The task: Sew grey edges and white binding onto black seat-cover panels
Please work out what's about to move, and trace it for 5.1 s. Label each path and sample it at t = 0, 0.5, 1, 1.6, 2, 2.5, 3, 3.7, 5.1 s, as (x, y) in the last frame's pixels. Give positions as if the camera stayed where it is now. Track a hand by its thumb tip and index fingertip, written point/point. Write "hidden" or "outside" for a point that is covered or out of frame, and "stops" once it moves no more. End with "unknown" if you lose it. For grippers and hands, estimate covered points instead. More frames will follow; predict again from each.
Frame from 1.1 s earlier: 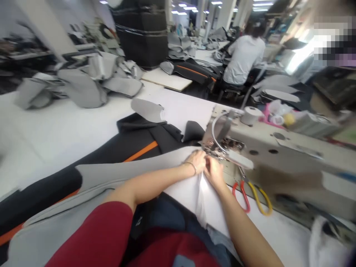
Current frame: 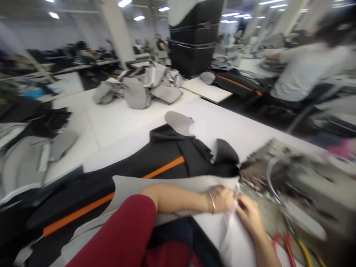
black and grey seat-cover panel with orange stripe: (150, 182) (166, 180) (170, 181) (169, 179) (169, 181) (175, 183) stops
white binding strip: (229, 226) (227, 248) (224, 243) (221, 244) (223, 248) (224, 242) (228, 245) (223, 250) (223, 243)
left hand: (231, 200)/(229, 200) (217, 210)/(223, 210) (220, 209)/(222, 211) (219, 210)/(221, 210) (221, 212)/(224, 209) (230, 203)/(231, 200) (223, 204)/(224, 202) (223, 208)/(222, 208) (225, 202)/(227, 205)
right hand: (233, 204)/(232, 201) (232, 219)/(229, 217) (228, 215)/(224, 214) (231, 204)/(228, 206) (226, 211)/(223, 212) (235, 203)/(230, 202) (240, 214)/(230, 204) (229, 215)/(222, 210) (236, 208)/(230, 196)

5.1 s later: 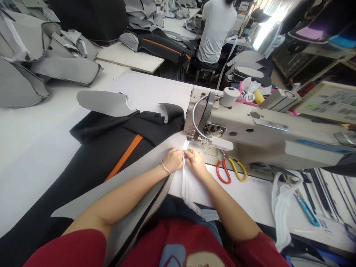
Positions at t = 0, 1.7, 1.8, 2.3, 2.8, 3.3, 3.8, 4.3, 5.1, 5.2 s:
black and grey seat-cover panel with orange stripe: (127, 167) (129, 175) (130, 174) (137, 152) (123, 153) (123, 148) (126, 151) (132, 156) (136, 157) (139, 155)
white binding strip: (186, 185) (190, 160) (190, 160) (189, 158) (189, 160) (192, 185) (191, 187) (191, 188) (194, 188) (197, 184)
left hand: (180, 158)/(183, 158) (148, 158)/(146, 154) (148, 154)/(147, 150) (164, 123)/(161, 124) (183, 163)/(187, 152) (176, 152)/(176, 151) (174, 157)/(179, 157) (177, 162)/(183, 159) (180, 159)/(183, 158) (182, 155)/(184, 154)
right hand: (189, 157)/(183, 151) (179, 147)/(176, 145) (179, 147)/(176, 145) (179, 147)/(177, 146) (176, 148)/(173, 149) (190, 157)/(184, 154) (186, 159)/(184, 159) (188, 161)/(184, 160) (186, 156)/(181, 152) (188, 153)/(182, 148)

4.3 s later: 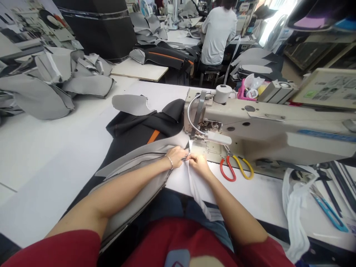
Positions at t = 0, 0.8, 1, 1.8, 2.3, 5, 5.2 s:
black and grey seat-cover panel with orange stripe: (139, 154) (143, 156) (145, 154) (143, 155) (143, 152) (145, 161) (149, 158)
white binding strip: (194, 185) (197, 186) (200, 183) (200, 180) (196, 179) (199, 194) (189, 206)
left hand: (180, 160)/(186, 158) (183, 157)/(186, 156) (185, 154)/(187, 153) (187, 151)/(185, 151) (183, 151)/(185, 150) (179, 160)/(178, 162) (177, 161)/(176, 163)
right hand: (191, 160)/(187, 159) (189, 154)/(184, 151) (190, 151)/(185, 147) (192, 155)/(188, 155) (188, 155)/(185, 155) unknown

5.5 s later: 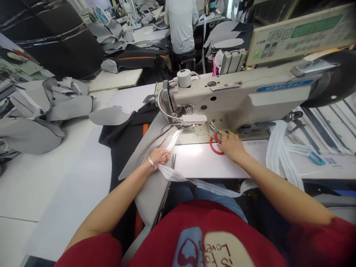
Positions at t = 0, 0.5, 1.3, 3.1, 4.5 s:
black and grey seat-cover panel with orange stripe: (142, 156) (140, 155) (137, 157) (134, 155) (141, 168)
white binding strip: (181, 178) (175, 175) (186, 178) (220, 145) (220, 145)
red and yellow handled scissors: (219, 139) (212, 160) (211, 158) (225, 140) (225, 140)
left hand: (169, 151)/(169, 153) (168, 149)/(169, 151) (191, 168)/(191, 167) (178, 144)/(179, 145) (176, 146)/(178, 146)
right hand: (220, 142)/(225, 132) (206, 161)/(199, 154) (205, 157)/(205, 150) (179, 143)/(180, 144) (178, 140)/(177, 141)

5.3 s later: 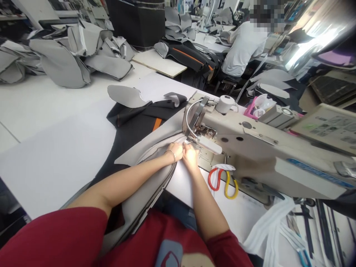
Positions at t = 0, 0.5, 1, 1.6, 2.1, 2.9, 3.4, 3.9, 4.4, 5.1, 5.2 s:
black and grey seat-cover panel with orange stripe: (142, 154) (138, 153) (139, 151) (139, 155) (145, 149) (145, 149) (149, 145) (150, 141) (151, 141) stops
left hand: (183, 150)/(182, 150) (182, 151)/(179, 149) (180, 149)/(179, 151) (179, 151)/(180, 153) (183, 147)/(184, 148) (178, 159)/(180, 154) (184, 157)/(184, 153) (180, 156)/(175, 153) (178, 154)/(177, 155) (182, 150)/(183, 150) (182, 151)/(184, 149)
right hand: (186, 149)/(183, 144) (184, 154)/(184, 148) (181, 153)/(179, 155) (182, 153)/(180, 148) (185, 148)/(184, 142) (186, 151)/(184, 149) (188, 150)/(186, 144) (184, 153)/(181, 156) (173, 160)/(170, 162) (176, 157)/(174, 159) (174, 158)/(174, 159)

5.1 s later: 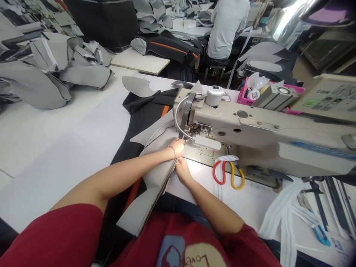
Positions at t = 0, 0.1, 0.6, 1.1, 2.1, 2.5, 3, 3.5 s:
black and grey seat-cover panel with orange stripe: (147, 150) (147, 150) (148, 150) (124, 140) (114, 144) (116, 139) stops
white binding strip: (219, 178) (219, 178) (219, 178) (219, 178) (219, 178) (219, 178) (202, 195) (161, 176)
red and yellow handled scissors: (229, 171) (229, 171) (229, 171) (229, 171) (225, 171) (226, 168) (214, 176) (174, 156)
left hand: (181, 151)/(182, 149) (181, 151)/(182, 149) (180, 152)/(182, 149) (152, 156)/(158, 148) (150, 153)/(153, 153) stops
right hand: (175, 160)/(173, 162) (173, 161)/(173, 163) (171, 164)/(170, 163) (173, 153)/(170, 147) (224, 168)/(230, 167) (227, 173)/(229, 163) (204, 174)/(202, 166) (169, 155)/(169, 155)

